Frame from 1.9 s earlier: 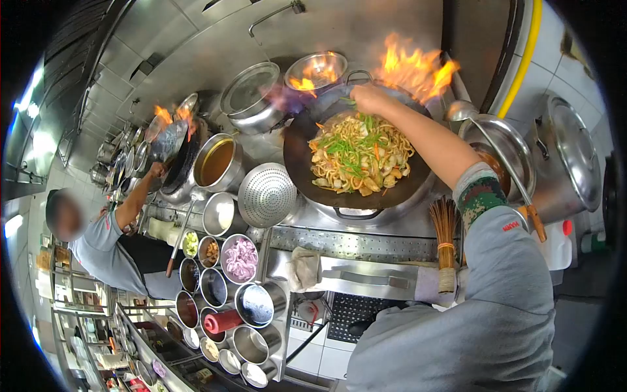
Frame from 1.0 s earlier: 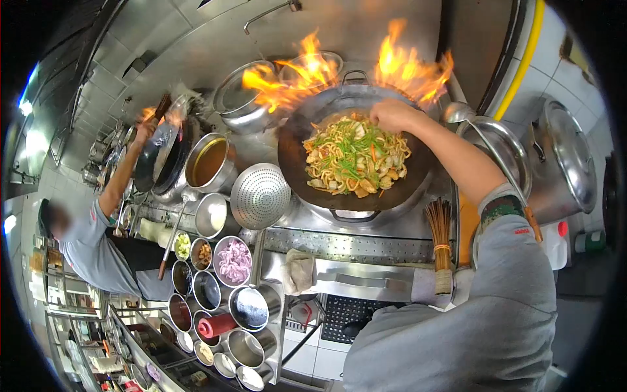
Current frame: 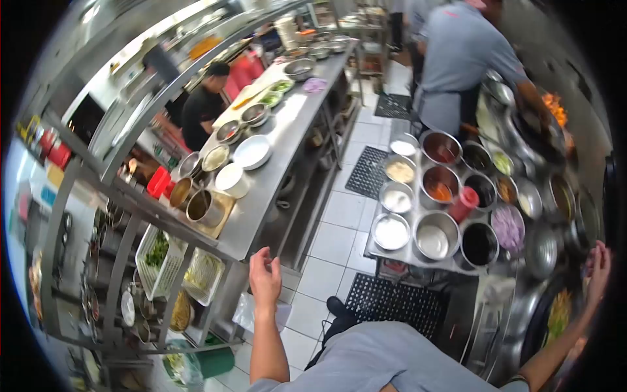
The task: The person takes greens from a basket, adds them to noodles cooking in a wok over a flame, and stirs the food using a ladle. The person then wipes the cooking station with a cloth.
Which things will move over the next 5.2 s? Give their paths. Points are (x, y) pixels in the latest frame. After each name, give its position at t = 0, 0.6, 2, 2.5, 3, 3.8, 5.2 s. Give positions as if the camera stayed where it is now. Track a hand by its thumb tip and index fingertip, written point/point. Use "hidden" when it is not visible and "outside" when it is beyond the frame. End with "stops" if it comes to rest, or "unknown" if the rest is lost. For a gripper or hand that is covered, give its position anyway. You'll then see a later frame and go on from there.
black wok: (556, 318) (556, 318) (556, 318) (556, 318) (556, 318) (556, 318) (544, 331)
stir-fried noodles: (559, 316) (559, 316) (559, 316) (559, 316) (559, 316) (559, 316) (561, 328)
left hand: (275, 260)/(267, 251) (220, 256)/(213, 250) (227, 209)/(226, 209) unknown
right hand: (598, 252)/(597, 243) (330, 125)/(329, 123) (222, 32)/(220, 31) unknown

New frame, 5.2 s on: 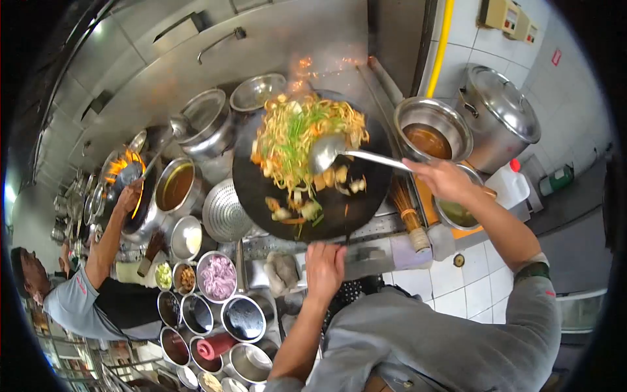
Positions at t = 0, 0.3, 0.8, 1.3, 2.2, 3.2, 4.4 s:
black wok: (312, 167) (309, 151) (311, 150) (307, 144) (307, 144) (307, 144) (309, 152)
steel ladle with wooden handle: (387, 161) (376, 159) (379, 158) (378, 160) (191, 190) (331, 130) (375, 152)
left hand: (342, 245)/(336, 245) (336, 222)/(332, 223) (338, 229)/(333, 228) (338, 234)/(332, 224) (331, 287)/(336, 285) (304, 237)/(295, 222) (335, 211)/(331, 210)
right hand: (426, 179)/(409, 163) (412, 171)/(394, 156) (414, 173)/(396, 156) (403, 200)/(397, 177) (203, 197)/(200, 187) (338, 145)/(334, 134) (420, 165)/(397, 150)

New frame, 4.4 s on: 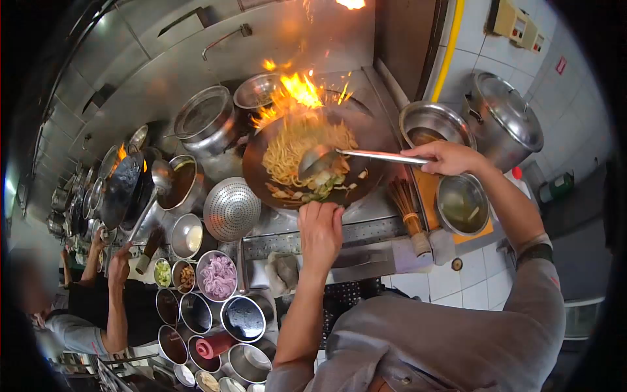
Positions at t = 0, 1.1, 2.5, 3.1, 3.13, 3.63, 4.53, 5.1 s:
steel ladle with wooden handle: (382, 156) (383, 162) (268, 314) (299, 203) (305, 192) (373, 142) (359, 141) (355, 154)
perforated steel strainer: (232, 210) (232, 210) (232, 210) (232, 210) (232, 210) (234, 208) outside outside
left hand: (341, 214)/(337, 214) (339, 205)/(334, 204) (303, 336)/(293, 330) (255, 304)/(242, 299) (253, 300)/(240, 294) (249, 261)/(254, 261) outside outside
right hand: (426, 170)/(404, 155) (408, 188)/(399, 167) (305, 317)/(285, 305) (349, 229)/(328, 205) (352, 219)/(331, 193) (403, 163)/(390, 143) (384, 145)/(375, 136) (383, 180)/(377, 158)

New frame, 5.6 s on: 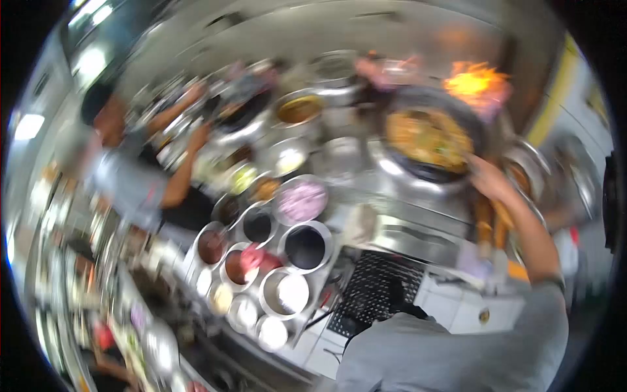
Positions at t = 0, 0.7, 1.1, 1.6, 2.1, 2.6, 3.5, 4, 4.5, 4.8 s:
steel ladle with wooden handle: (465, 157) (480, 158) hidden hidden hidden hidden (495, 163) (496, 156) (477, 162) (489, 156)
perforated steel strainer: (160, 348) (152, 357) (149, 354) (142, 353) (142, 353) (144, 355) (290, 149) (332, 106) (337, 155) (340, 151)
pale chicken pieces: hidden hidden hidden hidden hidden (143, 362) (300, 154) (428, 131) stops
left hand: (185, 381)/(189, 380) (180, 373)/(180, 374) (174, 369)/(175, 370) (164, 367)/(166, 368) (163, 366)/(164, 367) (164, 367)/(165, 368) (316, 263)/(306, 244) (366, 187)/(351, 170) (335, 199)/(337, 202) (443, 176)/(440, 161)
right hand: (476, 179)/(469, 154) (488, 199)/(484, 180) (491, 194)/(491, 178) (485, 198)/(486, 183) (484, 195)/(486, 178) (483, 192)/(482, 178) (519, 200)/(521, 186) (521, 190)/(521, 175) (502, 183)/(499, 162) (527, 185)/(522, 164)

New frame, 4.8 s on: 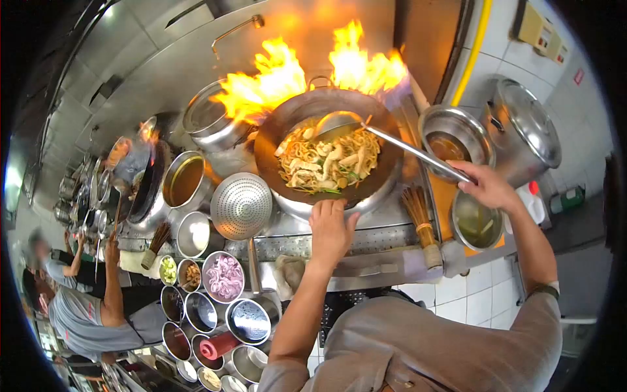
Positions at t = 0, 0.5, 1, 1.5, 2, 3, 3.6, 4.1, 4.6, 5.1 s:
black wok: (328, 149) (331, 173) (328, 164) (327, 148) stops
steel ladle with wooden handle: (407, 149) (403, 162) (405, 167) (388, 165) (395, 171) (407, 172) stops
crumpled gray cloth: (289, 274) (289, 274) (289, 274) (289, 274) (289, 274) (289, 270) (408, 257) (316, 288) (350, 285) (337, 294)
stir-fried noodles: (328, 160) (319, 129) (321, 135) (321, 151) stops
left hand: (349, 219)/(339, 204) (358, 263)/(352, 265) (348, 244)/(342, 245) (332, 230)/(326, 209) (365, 310)/(361, 292) (295, 273)/(282, 268) (407, 258)/(409, 246) (315, 288)/(310, 286) (357, 281)/(357, 283) (339, 293)/(332, 288)
right hand: (462, 187)/(450, 163) (456, 189)/(444, 170) (459, 192)/(443, 174) (433, 195)/(422, 174) (419, 220)/(413, 202) (376, 324)/(374, 315) (423, 304)/(422, 296) (429, 317)/(428, 310) (446, 325)/(445, 318) (421, 312)/(419, 305)

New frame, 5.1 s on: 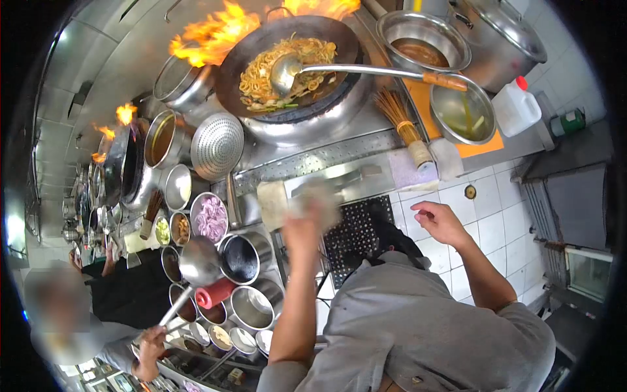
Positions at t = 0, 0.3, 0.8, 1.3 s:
crumpled gray cloth: (315, 204) (359, 164) (331, 208) (273, 193)
left hand: (315, 201)/(309, 199) (367, 166)/(358, 166) (330, 200)/(329, 202) (279, 191)/(267, 195)
right hand: (418, 218)/(415, 210) (411, 225)/(408, 218) (430, 188)/(427, 179) (422, 84)/(412, 65)

